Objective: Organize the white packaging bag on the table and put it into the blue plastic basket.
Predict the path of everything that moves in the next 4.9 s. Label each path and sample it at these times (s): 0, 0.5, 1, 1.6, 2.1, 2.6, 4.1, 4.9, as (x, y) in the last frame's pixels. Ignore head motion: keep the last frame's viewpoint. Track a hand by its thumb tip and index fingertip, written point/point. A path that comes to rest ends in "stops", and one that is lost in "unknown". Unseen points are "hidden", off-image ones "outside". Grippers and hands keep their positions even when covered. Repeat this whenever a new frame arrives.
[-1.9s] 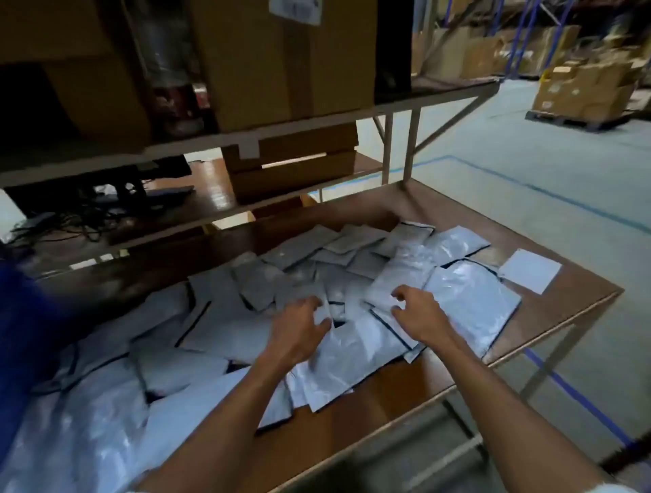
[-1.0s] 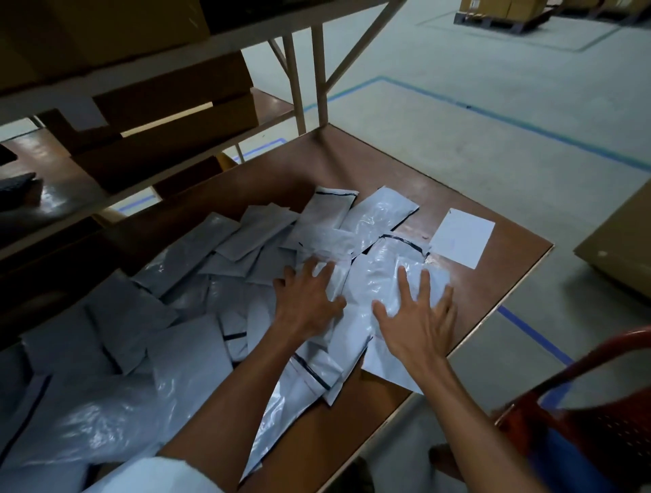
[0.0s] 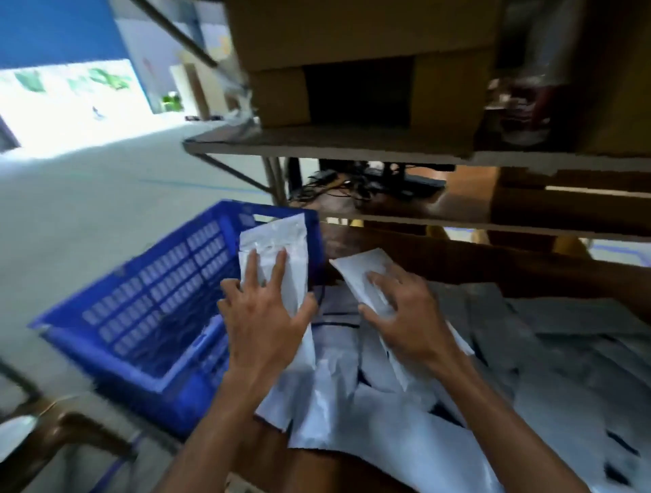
white packaging bag: (280, 290) (153, 305) (171, 369) (166, 350) stops
white packaging bag: (392, 310) (208, 258) (213, 318) (206, 314) stops
white packaging bag: (328, 386) (328, 386) (328, 386) (328, 386) (328, 386) (332, 363) (193, 257) (203, 295)
white packaging bag: (417, 437) (417, 437) (417, 437) (417, 437) (417, 437) (411, 440) (233, 217) (259, 279)
left hand: (311, 294)/(280, 252) (179, 280)/(158, 270) (201, 365)/(180, 364) (214, 262)/(211, 248) (352, 382)/(336, 345) (350, 374)/(338, 337) (206, 245)/(185, 228) (233, 301)/(225, 301)
right hand: (360, 305)/(367, 276) (168, 260)/(173, 235) (222, 333)/(213, 327) (236, 225)/(229, 225) (406, 367)/(395, 348) (374, 366)/(366, 336) (233, 214)/(220, 193) (268, 287)/(252, 283)

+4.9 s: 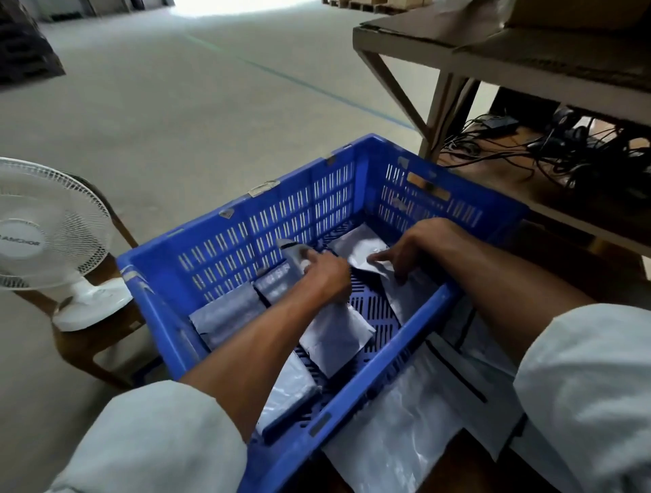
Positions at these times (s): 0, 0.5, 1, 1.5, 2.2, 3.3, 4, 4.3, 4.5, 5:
white packaging bag: (305, 262) (347, 278) (338, 279) (317, 265) stops
white packaging bag: (381, 269) (396, 272) (388, 272) (393, 281) (405, 302) (405, 302) hidden hidden hidden hidden
white packaging bag: (407, 422) (407, 422) (407, 422) (407, 422) (412, 440) (428, 249) (375, 274) (381, 277) (388, 272) (372, 271)
white packaging bag: (517, 348) (517, 348) (517, 348) (517, 348) (501, 361) (550, 197) (405, 240) (408, 241) (411, 251) (411, 251)
left hand: (340, 286)/(329, 279) (378, 280)/(345, 242) (369, 297)/(325, 263) (478, 243)/(470, 215) (463, 465)/(459, 394) (484, 101)/(415, 59) (364, 253)/(355, 255) (375, 251)/(357, 232) (382, 251)/(358, 232) (577, 290)/(567, 263)
right hand: (392, 287)/(364, 261) (389, 280)/(353, 246) (378, 283)/(344, 254) (533, 224)/(516, 212) (510, 400)/(503, 352) (541, 211)/(540, 156) (404, 258)/(402, 249) (406, 253)/(393, 243) (408, 232)/(402, 232) (568, 323)/(550, 312)

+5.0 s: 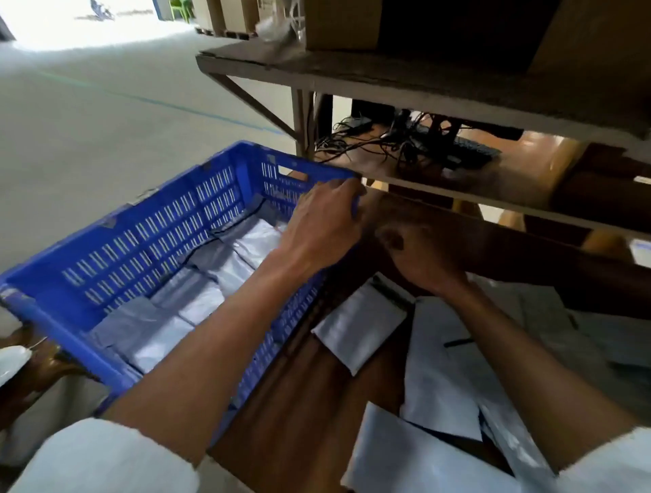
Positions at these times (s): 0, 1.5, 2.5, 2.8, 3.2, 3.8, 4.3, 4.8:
white packaging bag: (363, 322) (322, 359) (153, 296) (185, 341) (184, 354) (142, 325) stops
white packaging bag: (417, 457) (425, 414) (199, 242) (224, 282) (227, 291) (197, 279) stops
white packaging bag: (439, 356) (439, 356) (439, 356) (439, 356) (439, 356) (439, 356) (454, 312) (423, 309)
white packaging bag: (498, 396) (498, 396) (498, 396) (498, 396) (498, 396) (498, 396) (504, 399) (467, 397)
left hand: (361, 206)/(360, 194) (355, 389)/(323, 338) (189, 266)/(146, 249) (198, 309)/(180, 309) (187, 347)/(160, 342) (349, 246)/(346, 224) (457, 330)/(461, 299) (409, 346)/(391, 350)
right hand: (385, 239)/(377, 237) (390, 428)/(377, 388) (169, 229)/(169, 215) (187, 286)/(188, 273) (221, 307)/(206, 291) (368, 243)/(360, 230) (492, 388)/(499, 354) (452, 384)/(459, 359)

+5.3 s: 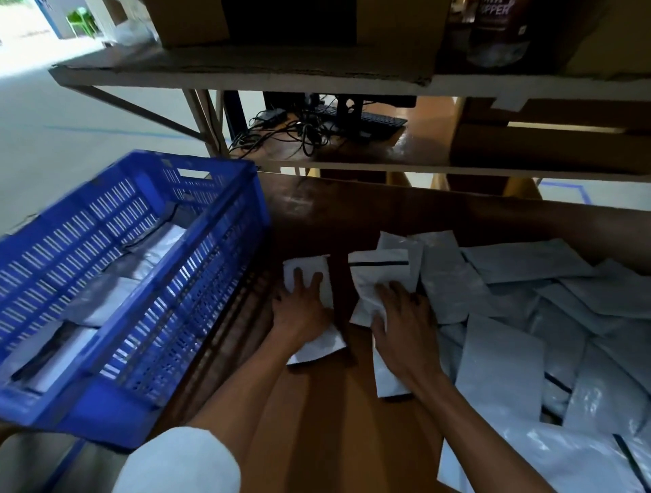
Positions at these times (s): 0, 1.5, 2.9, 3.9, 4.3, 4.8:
white packaging bag: (310, 308) (177, 246) (154, 241) stops
white packaging bag: (387, 320) (180, 211) stops
white packaging bag: (397, 259) hidden (393, 276) (259, 363) (152, 269) outside
white packaging bag: (451, 274) hidden (452, 279) (359, 309) (281, 259) (67, 242)
left hand: (333, 307)/(318, 272) (181, 227)/(154, 222) (405, 313)/(406, 284) (291, 343)/(269, 299) (195, 230)/(170, 185) (36, 270)/(21, 265)
right hand: (375, 319)/(379, 292) (178, 216)/(181, 215) (430, 309)/(438, 286) (332, 313)/(335, 287) (277, 245)/(259, 215) (76, 234)/(27, 215)

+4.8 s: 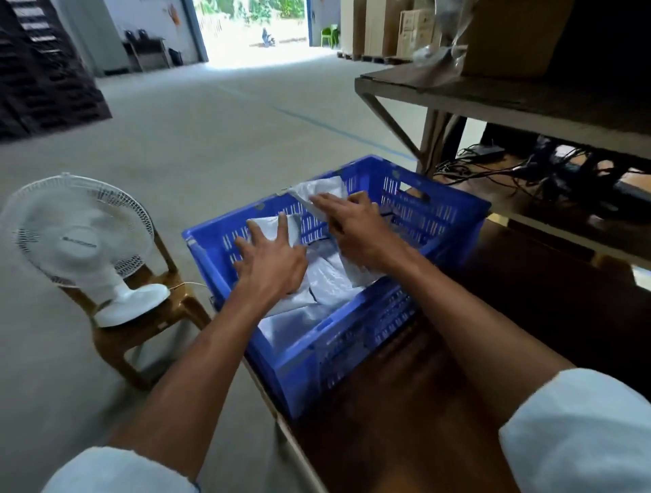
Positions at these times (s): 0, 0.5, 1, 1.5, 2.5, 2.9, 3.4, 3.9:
white packaging bag: (280, 264) (287, 321) (283, 313) stops
white packaging bag: (341, 229) (332, 278) (321, 270) stops
white packaging bag: hidden hidden hidden outside outside (443, 441) (436, 428) (419, 407)
white packaging bag: hidden hidden hidden outside outside outside (565, 433) (515, 373)
left hand: (298, 236)/(282, 224) (300, 297)/(280, 284) (312, 271)/(306, 242) (587, 455)/(593, 424) outside (516, 489)/(490, 415) (462, 440)/(461, 394) (438, 432)/(430, 386)
right hand: (334, 219)/(311, 191) (337, 290)/(309, 278) (324, 246)/(312, 236) outside outside outside/(604, 478) (524, 453)/(539, 401) (487, 393)/(501, 351)

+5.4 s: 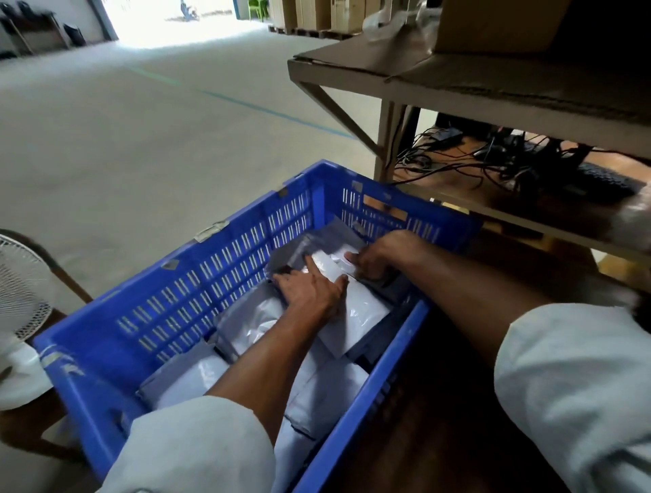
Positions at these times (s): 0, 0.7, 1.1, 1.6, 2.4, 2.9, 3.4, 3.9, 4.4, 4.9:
white packaging bag: (341, 300) (326, 292) stops
white packaging bag: (361, 259) (366, 274) stops
white packaging bag: outside outside outside outside outside outside outside (240, 334) (227, 400) (217, 404)
white packaging bag: hidden outside outside outside outside outside outside (545, 377) (290, 331) (287, 342)
left hand: (345, 273)/(304, 251) (592, 444)/(565, 379) outside outside outside/(501, 491) outside/(507, 485) outside/(490, 484) (284, 336)/(262, 268) (254, 384)/(248, 360) (254, 415)/(215, 404)
right hand: (359, 280)/(373, 267) outside outside outside outside outside outside (483, 333)/(463, 251) (264, 343)/(262, 323) (277, 386)/(245, 326)

